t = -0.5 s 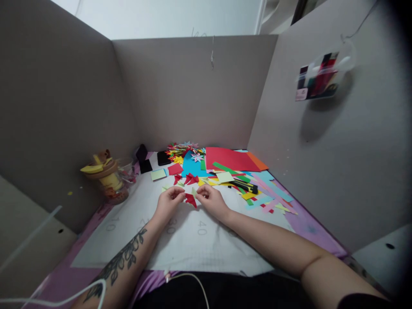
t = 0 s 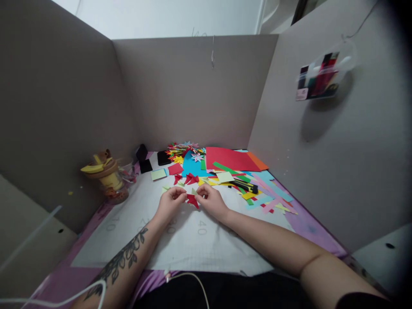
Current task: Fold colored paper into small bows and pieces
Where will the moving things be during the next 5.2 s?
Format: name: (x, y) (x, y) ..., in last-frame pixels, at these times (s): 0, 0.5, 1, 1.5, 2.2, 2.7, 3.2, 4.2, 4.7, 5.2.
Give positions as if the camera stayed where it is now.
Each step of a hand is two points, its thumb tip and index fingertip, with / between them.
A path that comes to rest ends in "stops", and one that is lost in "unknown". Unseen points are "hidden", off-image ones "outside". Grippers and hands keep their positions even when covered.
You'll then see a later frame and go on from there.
left hand: (187, 194)/(186, 194) (191, 198)/(187, 194) (191, 199)/(187, 198) (190, 200)/(188, 198) (186, 201)/(191, 201) (186, 198)/(189, 199) (190, 199)/(192, 196) (190, 197)/(188, 202) (191, 196)/(190, 199) (192, 198)/(191, 203)

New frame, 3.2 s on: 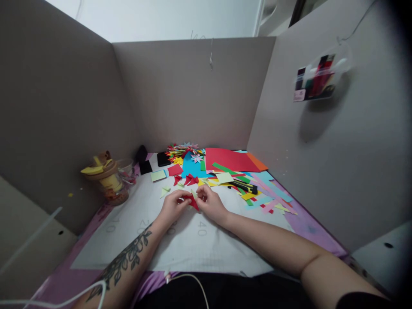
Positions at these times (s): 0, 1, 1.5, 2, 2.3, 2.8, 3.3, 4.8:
red folded paper piece: (193, 203) (193, 204) (192, 203) (191, 205) (191, 203) (192, 202) (197, 197) (202, 189)
pale green folded paper piece: (194, 194) (194, 195) (194, 194) (195, 197) (196, 195) (198, 195) (203, 192) (208, 184)
pale green folded paper piece: (182, 182) (182, 182) (182, 182) (182, 182) (182, 182) (182, 182) (182, 182) (188, 190)
left hand: (190, 200)/(192, 197) (190, 198)/(188, 202) (191, 197)/(190, 200) (193, 199)/(191, 204) (193, 200)/(187, 207) (192, 201)/(191, 207) (183, 190)/(182, 193) (184, 188)/(186, 187)
right hand: (198, 199)/(198, 194) (196, 199)/(197, 194) (195, 199)/(198, 194) (195, 201)/(196, 196) (196, 198)/(197, 192) (197, 198)/(198, 192) (201, 193)/(203, 188) (206, 187)/(208, 182)

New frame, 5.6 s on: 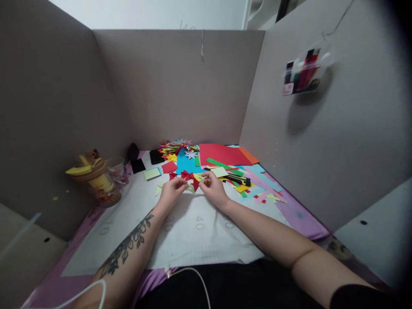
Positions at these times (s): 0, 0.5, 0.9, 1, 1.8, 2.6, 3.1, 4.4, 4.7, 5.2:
right hand: (202, 184)/(202, 178) (199, 186)/(199, 180) (198, 187)/(198, 181) (198, 188)/(197, 182) (196, 188)/(198, 183) stops

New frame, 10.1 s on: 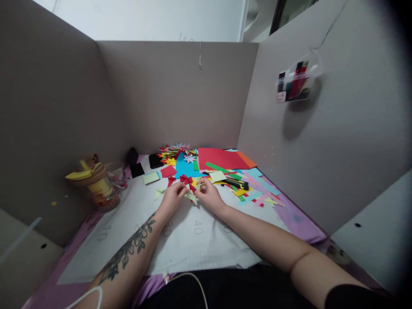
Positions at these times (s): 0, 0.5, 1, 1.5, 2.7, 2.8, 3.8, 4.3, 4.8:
red folded paper piece: (192, 188) (193, 188) (192, 189) (192, 188) (194, 188) (194, 186) (201, 185) (198, 187) (200, 184)
red folded paper piece: (171, 180) (171, 180) (171, 180) (171, 180) (171, 180) (171, 180) (171, 180) (172, 179) (181, 184)
left hand: (187, 189)/(186, 193) (189, 189)/(188, 193) (189, 189)/(187, 195) (188, 188)/(183, 195) (183, 184)/(180, 184) (190, 188)/(186, 184) (166, 184)/(168, 183) (175, 180)/(170, 178) (181, 181)/(179, 184)

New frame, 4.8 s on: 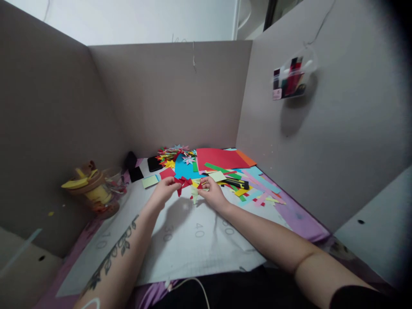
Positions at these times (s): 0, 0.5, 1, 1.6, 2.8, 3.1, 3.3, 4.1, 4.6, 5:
red folded paper piece: (179, 188) (191, 197) stops
left hand: (180, 185)/(178, 187) (191, 195)/(189, 196) (191, 196)/(189, 196) (191, 195)/(187, 195) (193, 192)/(185, 192) (188, 190)/(187, 189) (184, 189)/(183, 186) (190, 197)/(188, 196) (189, 196)/(190, 196) (188, 196)/(191, 195)

